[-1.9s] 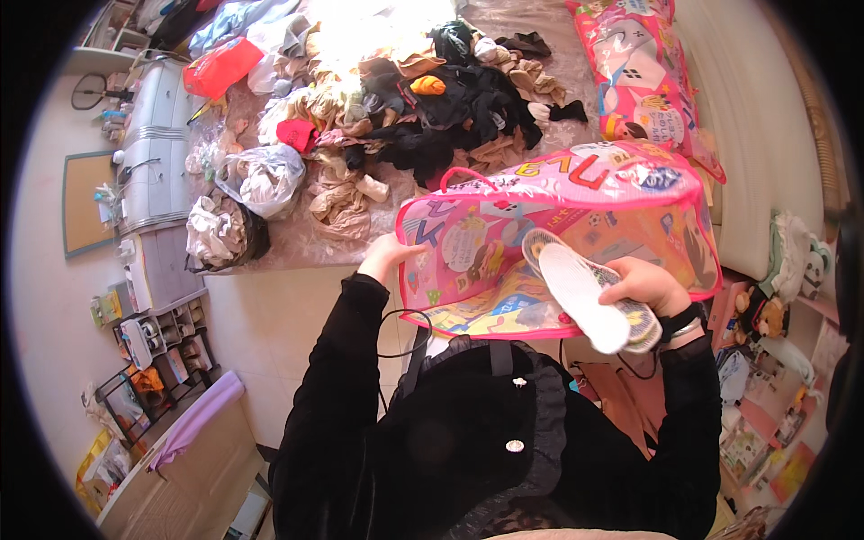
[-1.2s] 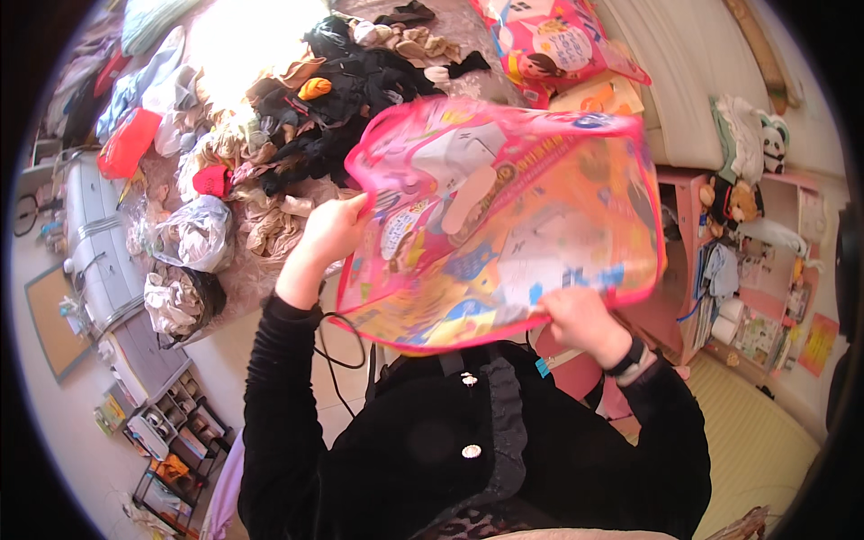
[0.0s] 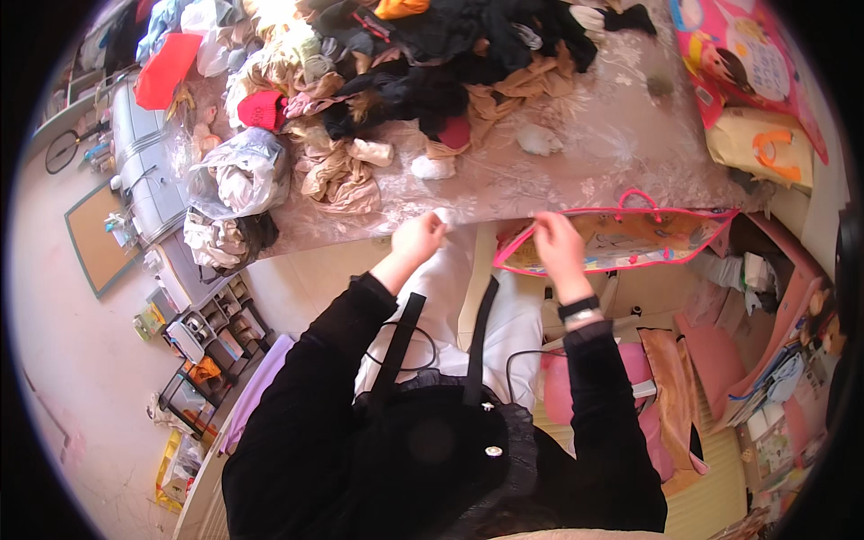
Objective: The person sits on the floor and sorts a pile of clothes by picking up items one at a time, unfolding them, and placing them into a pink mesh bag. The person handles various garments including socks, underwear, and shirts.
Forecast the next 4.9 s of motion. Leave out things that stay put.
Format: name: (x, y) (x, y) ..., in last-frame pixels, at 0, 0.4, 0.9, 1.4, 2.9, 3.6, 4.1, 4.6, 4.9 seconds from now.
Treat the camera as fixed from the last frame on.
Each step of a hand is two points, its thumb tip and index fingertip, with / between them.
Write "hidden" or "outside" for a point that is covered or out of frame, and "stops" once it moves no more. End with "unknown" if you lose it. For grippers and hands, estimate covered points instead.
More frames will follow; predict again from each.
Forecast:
pink cartoon-printed bag: (621, 239) (656, 285) stops
grey striped socks: (433, 166) (433, 176) (408, 162) (351, 201) (111, 287) (114, 263) (124, 283) (137, 281) (141, 247)
small white cloth: (441, 217) (392, 172) (420, 155) stops
left hand: (446, 227)/(437, 226) (403, 189)/(397, 171) (425, 192)/(428, 150) (363, 183)/(379, 159) (104, 271)/(110, 245) (95, 240)/(100, 222) (149, 263)/(150, 214) (128, 252)/(135, 232) (125, 215)/(135, 199)
right hand: (538, 229)/(539, 217) (435, 181)/(455, 165) (424, 211)/(442, 168) (422, 200)/(403, 181) (119, 289)/(121, 252) (115, 234)/(158, 254) (106, 293)/(88, 240) (210, 286)/(202, 301) (220, 235)/(204, 255)

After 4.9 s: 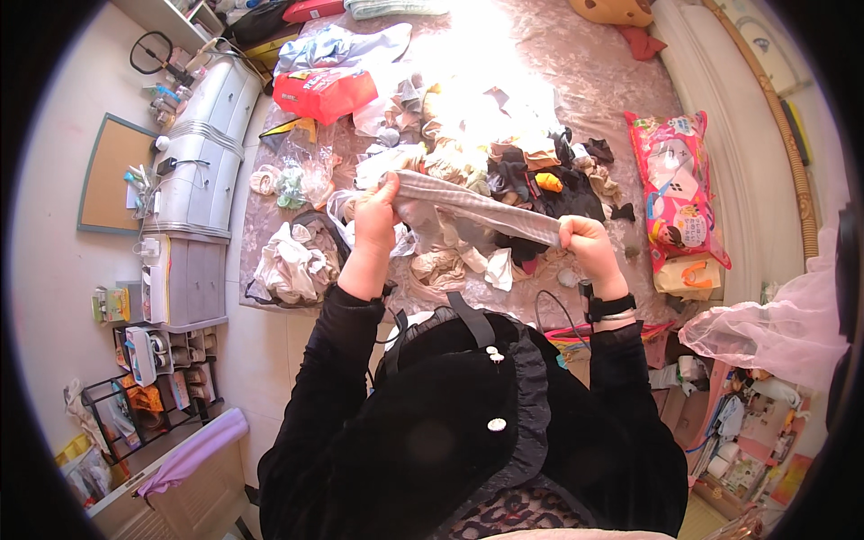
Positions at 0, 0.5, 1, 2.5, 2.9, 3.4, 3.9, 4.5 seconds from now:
grey striped socks: (473, 209) (494, 208) (458, 201) (515, 246) (526, 340) (520, 306) (501, 337) (513, 202)
red shopping bag: (325, 93) (325, 93) (325, 93) (325, 93) (328, 94) (353, 102) (359, 112) (457, 178)
left hand: (394, 173)/(408, 172) (492, 232)/(478, 198) (454, 221)/(450, 208) (415, 186)/(406, 172) (328, 104)/(313, 94) (316, 113)/(305, 119) (357, 125)/(352, 127) (368, 188)/(372, 183)
right hand: (562, 240)/(558, 242) (492, 228)/(494, 215) (469, 226)/(472, 218) (528, 239)/(520, 226) (531, 330)/(529, 321) (524, 301)/(520, 289) (504, 329)/(503, 319) (512, 225)/(510, 166)

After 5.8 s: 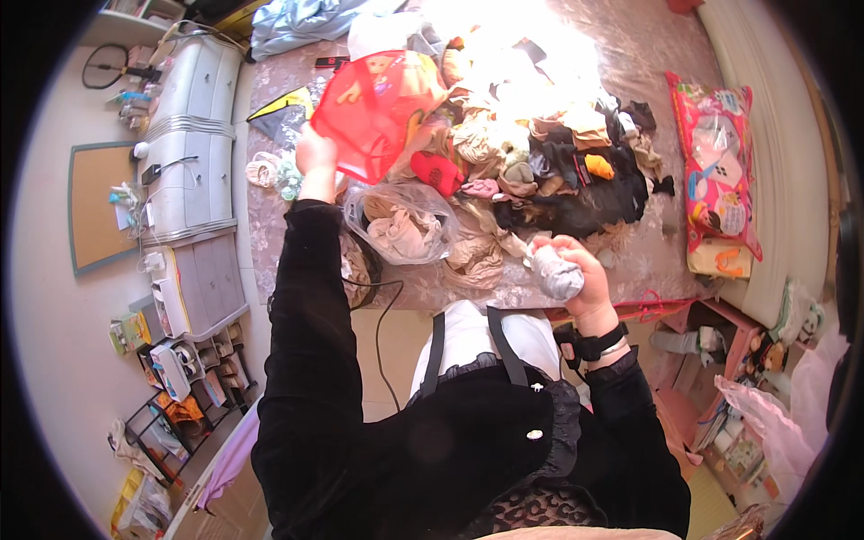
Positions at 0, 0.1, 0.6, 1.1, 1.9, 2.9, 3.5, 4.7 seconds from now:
grey striped socks: (555, 274) (551, 296) (530, 314) (513, 267) stops
red shopping bag: (378, 112) (377, 112) (336, 92) (362, 108) (389, 130) stops
bunch of red and colorful socks: (437, 171) (437, 171) (437, 171) (437, 171) (498, 160) (529, 260) (624, 351) (644, 384)
left hand: (326, 131)/(312, 118) (321, 124)/(299, 105) (284, 93)/(276, 83) (323, 133)/(344, 131) (461, 183)/(461, 168) (501, 228)/(505, 217) (570, 287)/(568, 262) (597, 307)/(605, 294)
right hand: (564, 253)/(551, 240) (560, 272)/(545, 267) (534, 304)/(516, 267) (519, 249)/(531, 235) (515, 157)/(516, 147) (544, 277)/(544, 263) (618, 344)/(614, 337) (633, 376)/(638, 369)

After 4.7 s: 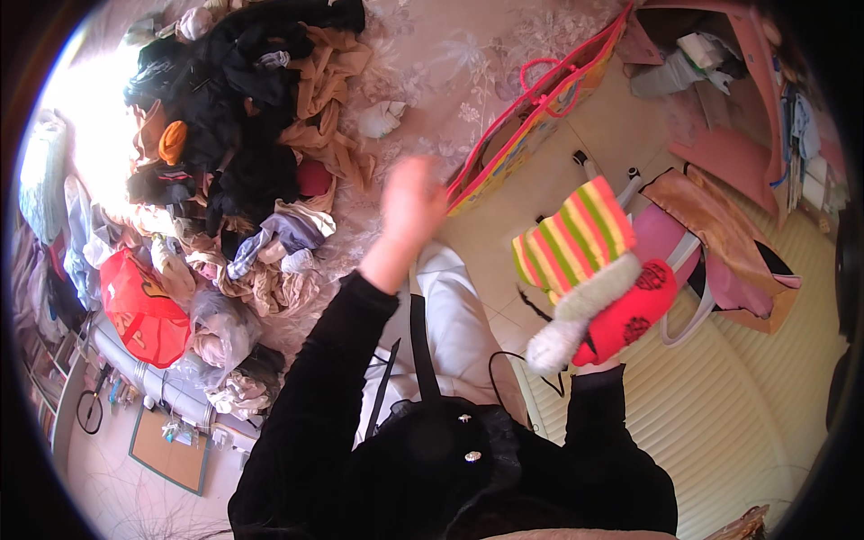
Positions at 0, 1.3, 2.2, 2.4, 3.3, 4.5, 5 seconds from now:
pink cartoon-printed bag: (540, 115) (550, 156) (502, 163) stops
lavender and purple socks: (274, 238) (274, 238) (255, 213) (251, 216) (159, 272) (185, 284) (185, 284)
rolled beige stocking: hidden (264, 252) (264, 252) (264, 252) (264, 252) (295, 254) (313, 279)
left hand: (437, 193)/(430, 165) (398, 256)/(388, 249) (252, 216)/(247, 212) (263, 224)/(258, 221) (137, 305)/(135, 304) (263, 263)/(285, 247) (294, 299)/(286, 283)
right hand: (570, 275)/(579, 246) (506, 226)/(506, 224) (282, 227)/(292, 204) (284, 223)/(284, 216) (311, 229)/(324, 212) (304, 276)/(296, 261) (317, 292)/(315, 279)

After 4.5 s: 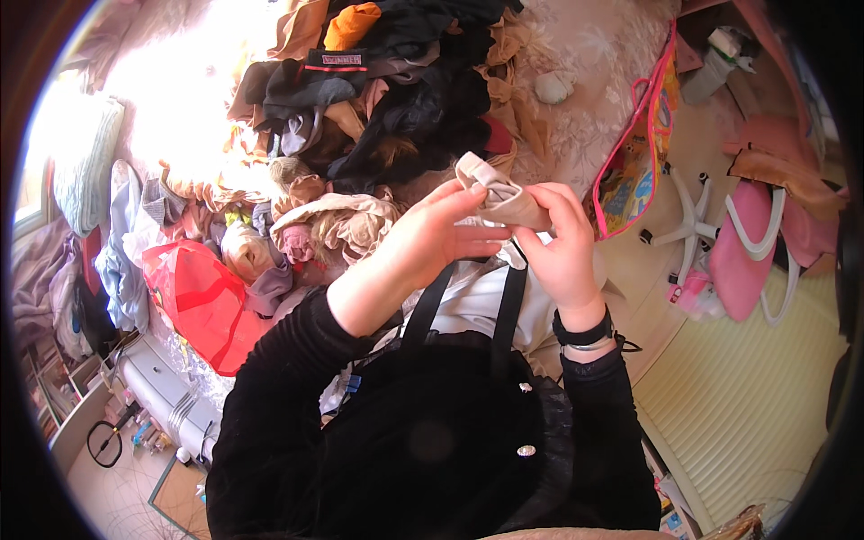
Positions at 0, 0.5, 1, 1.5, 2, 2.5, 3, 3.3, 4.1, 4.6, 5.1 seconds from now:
red shopping bag: (203, 304) (203, 304) (203, 304) (203, 304) (172, 326) (157, 306) (193, 288) (193, 296) (156, 316) (194, 306) (116, 282)
lavender and purple socks: (271, 281) (271, 281) (271, 281) (271, 281) (271, 281) (271, 281) (271, 281) (271, 281) hidden hidden (280, 248)
rolled beige stocking: (502, 196) (540, 220) (532, 222) (479, 227) hidden hidden hidden hidden (261, 338) hidden hidden
left hand: (474, 189)/(490, 186) (516, 247)/(515, 214) (538, 266)/(520, 188) (469, 312)/(473, 212) (146, 318)/(152, 312) (113, 290)/(119, 282) (170, 243)/(175, 235) (207, 266)/(206, 255) (232, 340)/(236, 345) (151, 324)/(138, 291) (81, 388)/(49, 358)
right hand: (521, 221)/(526, 187) (548, 236)/(569, 199) (546, 248)/(554, 235) (485, 274)/(482, 267) (452, 274)/(443, 266) (482, 275)/(477, 268) (478, 282)/(473, 275) (478, 282)/(473, 275) (399, 338)/(373, 279) (277, 284)/(266, 206) (271, 297)/(247, 244)

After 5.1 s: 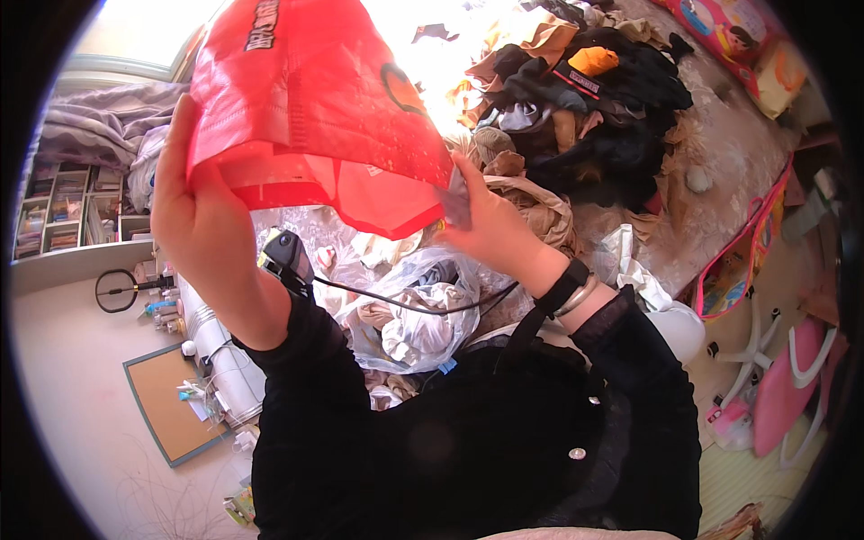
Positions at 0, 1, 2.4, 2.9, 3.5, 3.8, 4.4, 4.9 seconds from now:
red shopping bag: (317, 115) (308, 185) stops
lavender and purple socks: (456, 200) (578, 249) (399, 166) stops
crumpled beige tights: (533, 209) (533, 209) (536, 251) (559, 209) stops
tan fur collar: hidden hidden hidden (680, 293) (782, 286) (824, 276) (735, 262) (717, 267)
left hand: (197, 166)/(188, 107) (451, 246)/(467, 208) (519, 216)/(510, 203) (595, 362)/(612, 339) (682, 309)/(691, 276) (692, 236)/(697, 239) (699, 315)/(730, 291) (652, 314)/(686, 308)
right hand: (449, 227)/(456, 171) (596, 252)/(590, 258) (551, 317)/(550, 295) (739, 374)/(731, 329) unknown

